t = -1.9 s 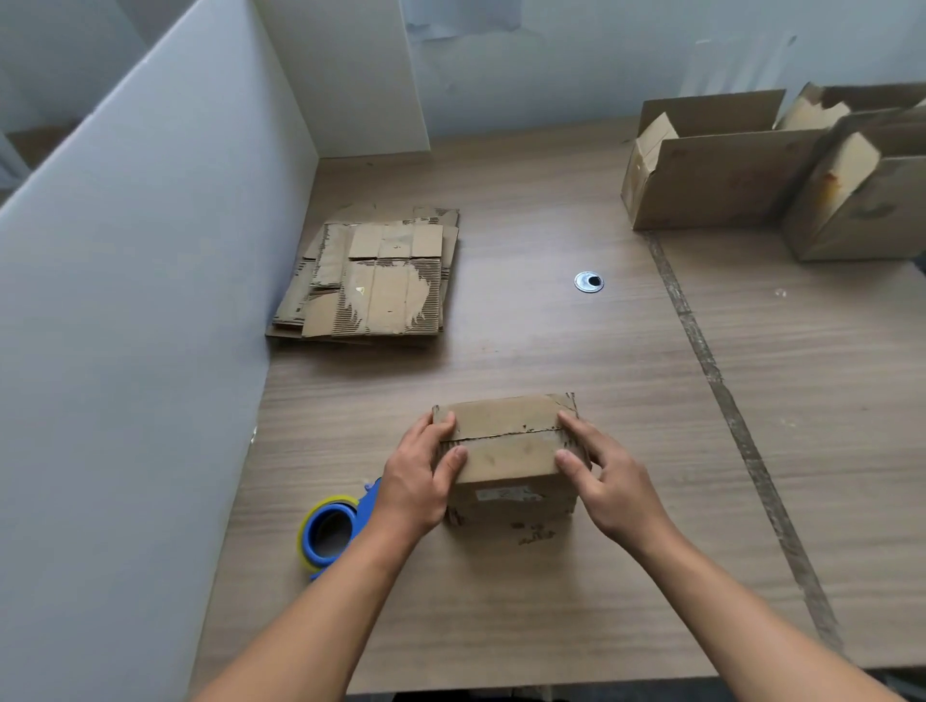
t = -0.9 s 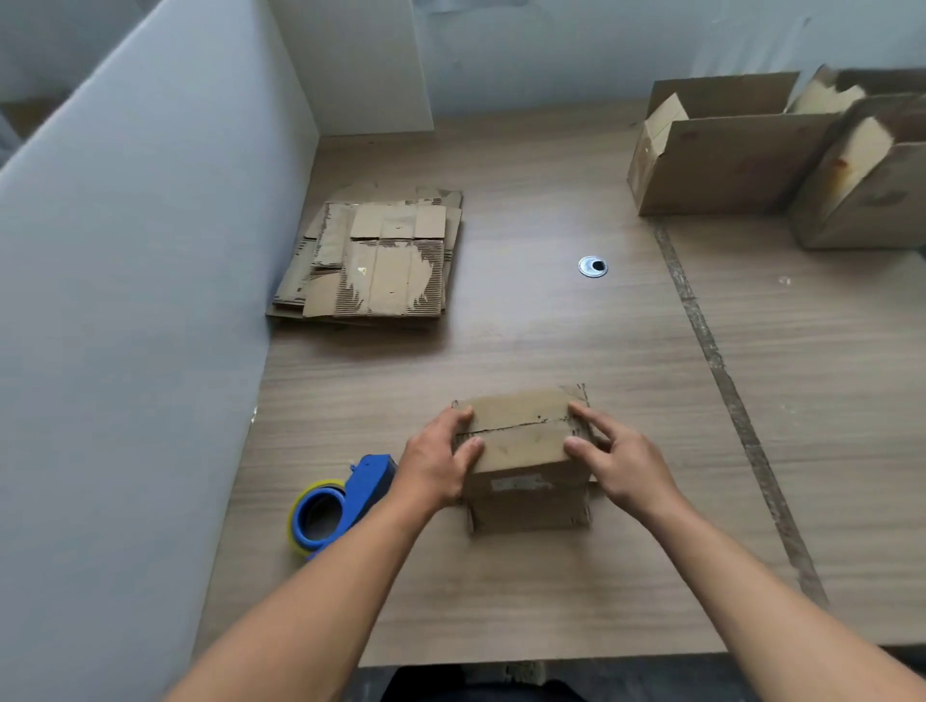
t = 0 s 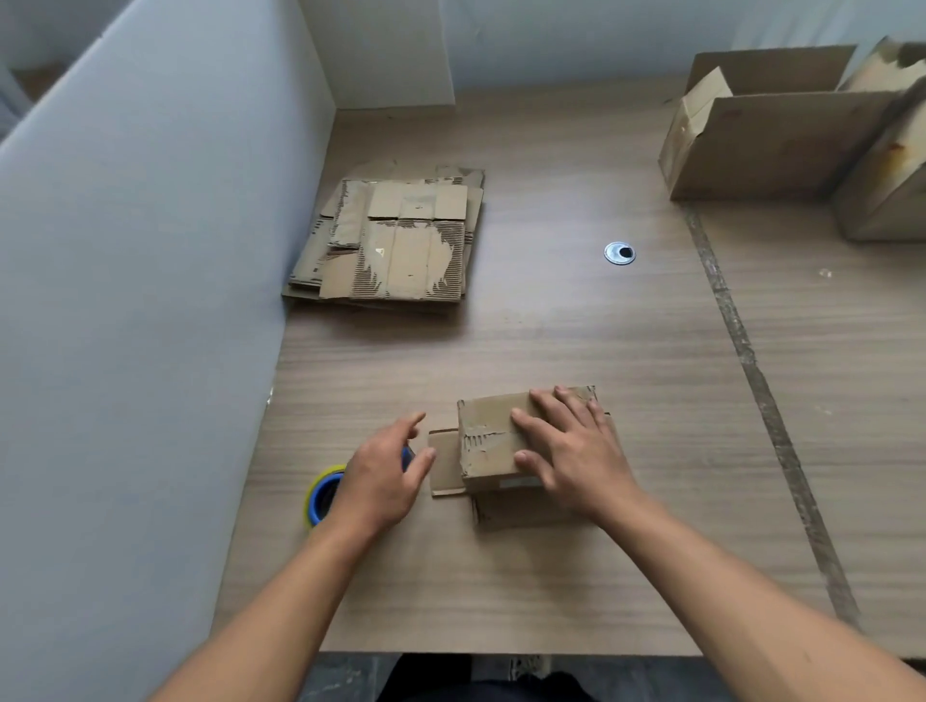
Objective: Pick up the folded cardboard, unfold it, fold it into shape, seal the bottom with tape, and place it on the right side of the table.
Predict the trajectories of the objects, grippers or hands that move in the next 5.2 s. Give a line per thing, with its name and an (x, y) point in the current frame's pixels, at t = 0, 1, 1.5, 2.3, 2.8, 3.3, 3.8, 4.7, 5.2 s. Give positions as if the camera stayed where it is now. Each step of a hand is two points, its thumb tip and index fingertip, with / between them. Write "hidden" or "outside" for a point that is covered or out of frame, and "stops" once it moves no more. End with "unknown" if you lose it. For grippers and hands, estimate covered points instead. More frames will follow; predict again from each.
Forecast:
small cardboard box: (518, 454) (556, 462) (556, 462) (556, 462) (556, 462) (556, 462) (556, 462) (559, 457) (563, 464)
blue tape dispenser with yellowish roll: (339, 492) (479, 423) (500, 426) (500, 414) (519, 415) stops
left hand: (432, 449)/(422, 409) (469, 472)/(511, 410) (451, 472)/(533, 426) (473, 463)/(527, 412) (505, 451)/(543, 414) (507, 452)/(549, 415) (505, 450)/(548, 409) (512, 455)/(541, 398) (507, 440)/(547, 393)
right hand: (517, 450)/(512, 410) (547, 427)/(548, 371) (545, 434)/(532, 402) (538, 396)/(530, 403) (694, 399)/(684, 400) (654, 411)/(666, 413) (614, 426)/(630, 431) (578, 416)/(586, 374) (572, 471)/(557, 389)

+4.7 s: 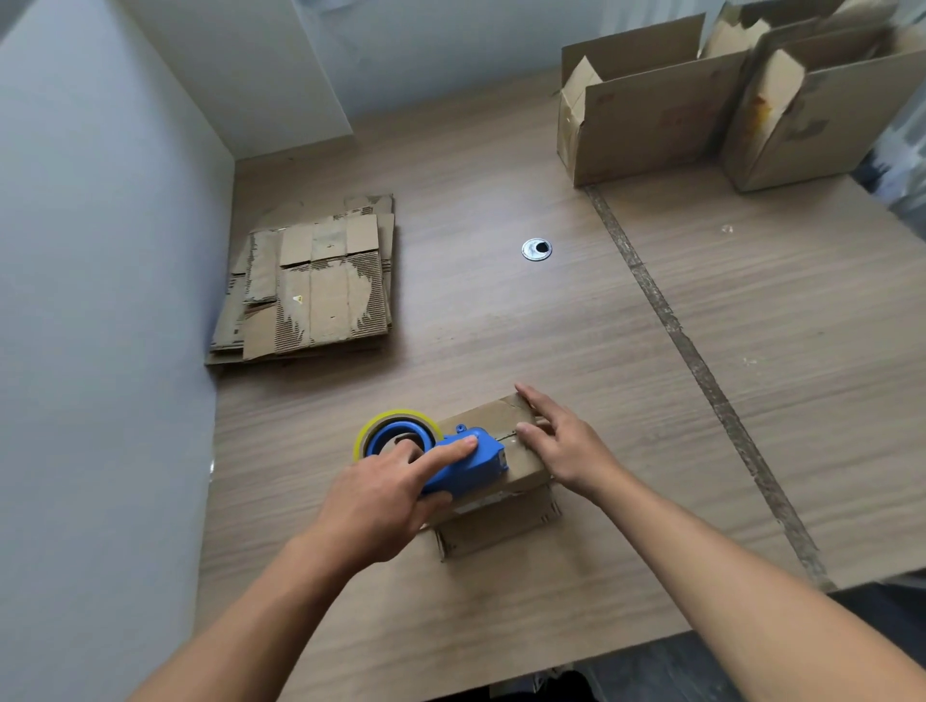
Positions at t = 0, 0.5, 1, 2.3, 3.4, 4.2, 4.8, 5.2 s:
small cardboard box: (503, 472) (505, 480) (478, 467) (469, 471) (454, 472) (472, 470) (471, 465) (459, 463)
blue tape dispenser with yellowish roll: (431, 457) (438, 453) (358, 477) (340, 489) (351, 506) (361, 519) (387, 529) (339, 510)
left hand: (451, 484)/(461, 423) (443, 471)/(468, 415) (361, 472)/(390, 427) (346, 481)/(377, 438) (368, 486)/(388, 459) (374, 491)/(388, 457) (386, 495)/(391, 489) (338, 475)/(344, 441)
right hand: (516, 425)/(517, 381) (520, 482)/(487, 405) (517, 476)/(476, 431) (522, 469)/(473, 429) (478, 451)/(493, 376) (515, 434)/(517, 393) (488, 421)/(533, 376) (436, 470)/(465, 393)

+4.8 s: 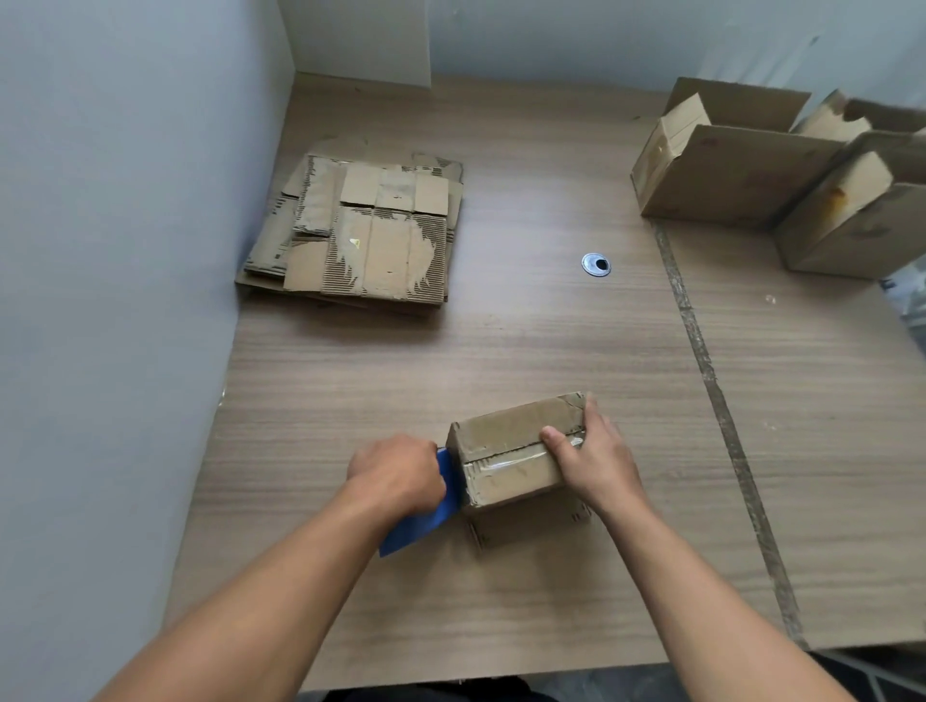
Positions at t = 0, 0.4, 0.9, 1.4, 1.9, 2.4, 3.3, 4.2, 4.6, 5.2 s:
small cardboard box: (521, 463) (518, 460) (521, 463) (533, 443) (510, 438) (513, 440) (523, 433) stops
blue tape dispenser with yellowish roll: (422, 507) (379, 476) (439, 419) (433, 440) (422, 468) (412, 481) (447, 476) (498, 465) (511, 503) (409, 486)
left hand: (431, 472)/(431, 466) (388, 441)/(392, 406) (439, 410)/(438, 353) (439, 419)/(429, 360) (426, 447)/(410, 386) (411, 463)/(396, 402) (441, 474)/(461, 406) (486, 509)/(545, 453) (489, 521)/(549, 461) (431, 481)/(460, 437)
right hand: (546, 424)/(593, 390) (487, 460)/(528, 391) (567, 432)/(571, 375) (495, 512)/(487, 465) (512, 521)/(496, 472) (516, 496)/(502, 458) (539, 431)/(527, 389) (570, 459)/(555, 448) (584, 458)/(592, 477) (594, 453)/(620, 476)

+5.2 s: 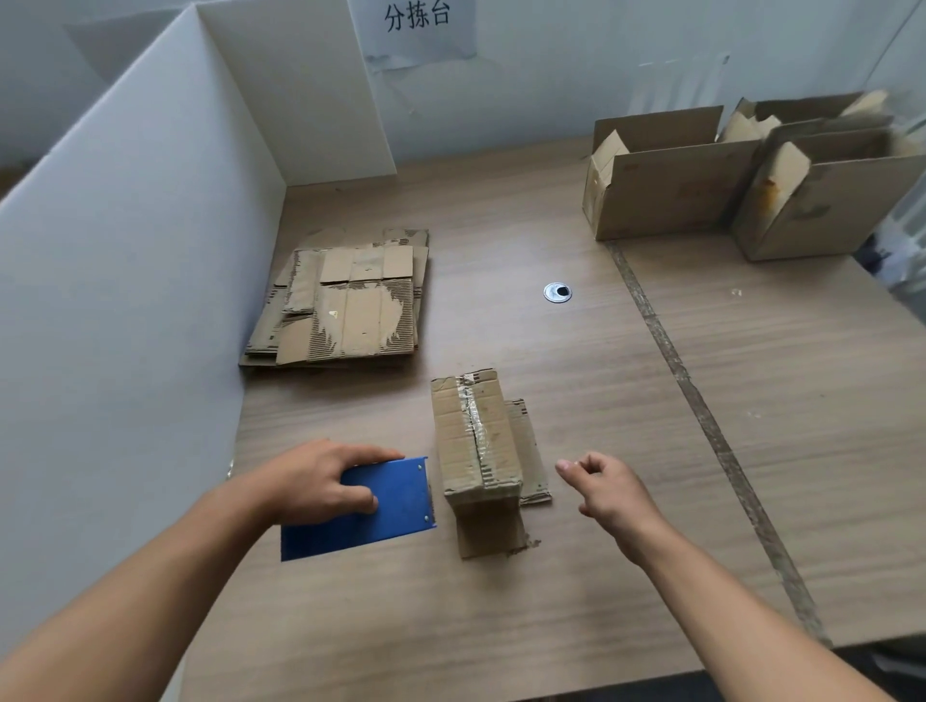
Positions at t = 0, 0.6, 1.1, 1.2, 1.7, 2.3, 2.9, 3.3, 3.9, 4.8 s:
small cardboard box: (480, 454) (480, 454) (480, 454) (480, 454) (480, 454) (480, 454) (480, 454) (480, 454) (474, 452) (463, 447)
blue tape dispenser with yellowish roll: (360, 510) (374, 507) (381, 507) (382, 507) (381, 507) (381, 506) (382, 508) (382, 507) (385, 512) (364, 530)
left hand: (376, 501)/(408, 461) (392, 491)/(424, 472) (411, 490)/(425, 463) (411, 490)/(424, 463) (413, 487)/(427, 458) (413, 489)/(426, 458) (413, 489)/(424, 457) (414, 487)/(425, 456) (414, 493)/(427, 459) (389, 508)/(408, 495)
right hand: (553, 463)/(579, 480) (531, 475)/(549, 498) (522, 482)/(527, 477) (522, 489)/(521, 486) (506, 497)/(520, 487) (503, 495)/(516, 466) (514, 478)/(527, 508) (508, 497)/(511, 501) (496, 495)/(462, 440) (465, 482)/(456, 439)

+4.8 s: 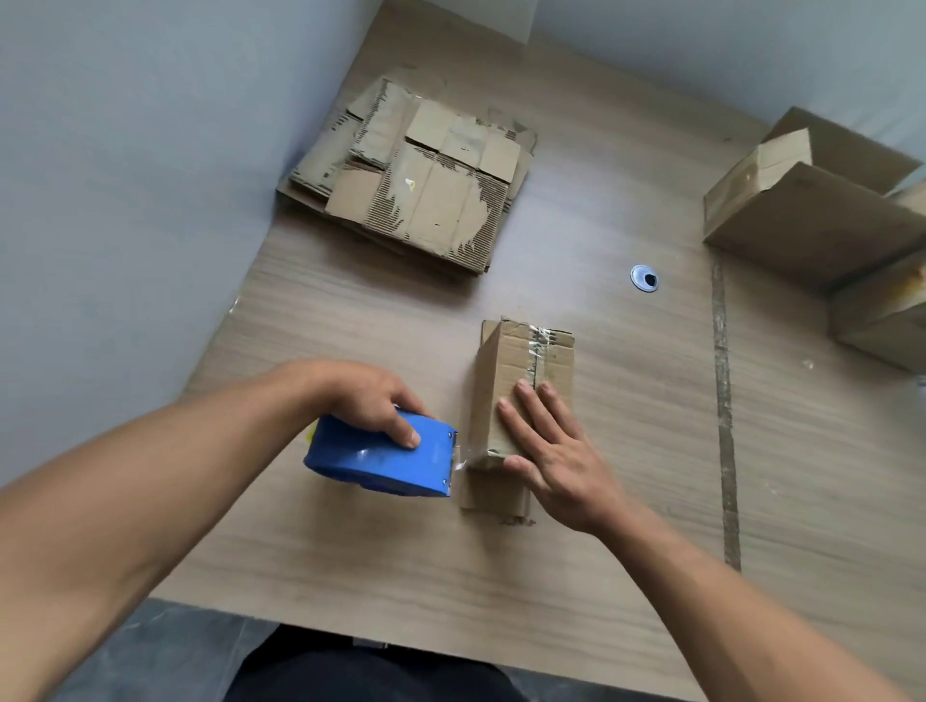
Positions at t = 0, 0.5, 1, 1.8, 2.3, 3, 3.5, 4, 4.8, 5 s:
small cardboard box: (518, 412) (515, 409) (517, 408) (524, 410) (528, 408) (526, 406) (527, 409) (528, 417) (545, 469) (542, 475)
blue tape dispenser with yellowish roll: (380, 452) (403, 472) (366, 393) (371, 409) stops
left hand: (416, 441)/(436, 432) (442, 457)/(442, 442) (392, 400)/(412, 352) (466, 453)/(478, 446) (481, 462)/(475, 447) (488, 463)/(479, 441) (481, 466)/(476, 443) (447, 453)/(456, 419) (516, 430)/(532, 378) (525, 465)/(538, 415)
right hand: (507, 449)/(508, 397) (504, 449)/(504, 395) (498, 460)/(501, 397) (492, 458)/(500, 401) (490, 460)/(501, 401) (491, 453)/(504, 403) (493, 454)/(506, 401) (483, 427)/(535, 362) (572, 516)/(538, 431) (602, 484)/(559, 434)

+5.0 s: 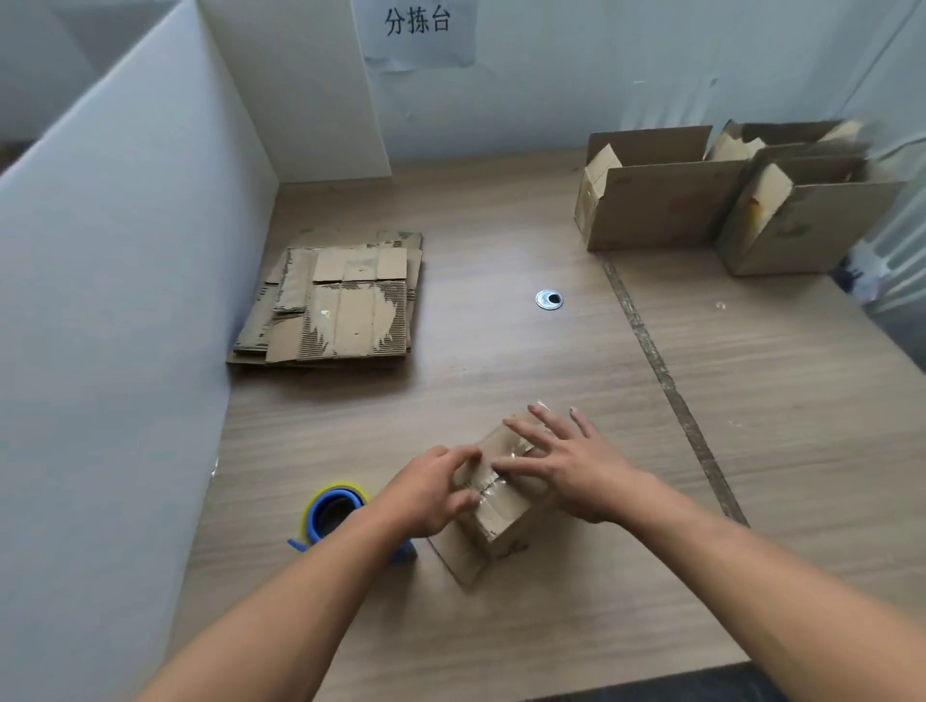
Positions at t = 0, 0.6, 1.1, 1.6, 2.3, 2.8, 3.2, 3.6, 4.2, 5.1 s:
small cardboard box: (499, 495) (488, 471) (481, 465) (486, 458) stops
blue tape dispenser with yellowish roll: (344, 524) (344, 524) (366, 523) (376, 526) (389, 519) (432, 542) (447, 526) (401, 538) (398, 515) (402, 516)
left hand: (479, 492)/(478, 446) (405, 528)/(406, 484) (351, 558)/(390, 495) (374, 577)/(397, 495) (379, 568)/(410, 501) (417, 586)/(438, 496) (427, 563)/(442, 458) (417, 531)/(436, 478) (436, 496)/(441, 484) (441, 496)/(435, 488)
right hand: (548, 480)/(492, 453) (504, 511)/(480, 453) (505, 502)/(485, 455) (496, 490)/(487, 452) (448, 484)/(441, 500) (474, 485)/(483, 496) (536, 480)/(539, 499) (600, 447)/(603, 461) (574, 479)/(583, 494) (538, 501)/(534, 497)

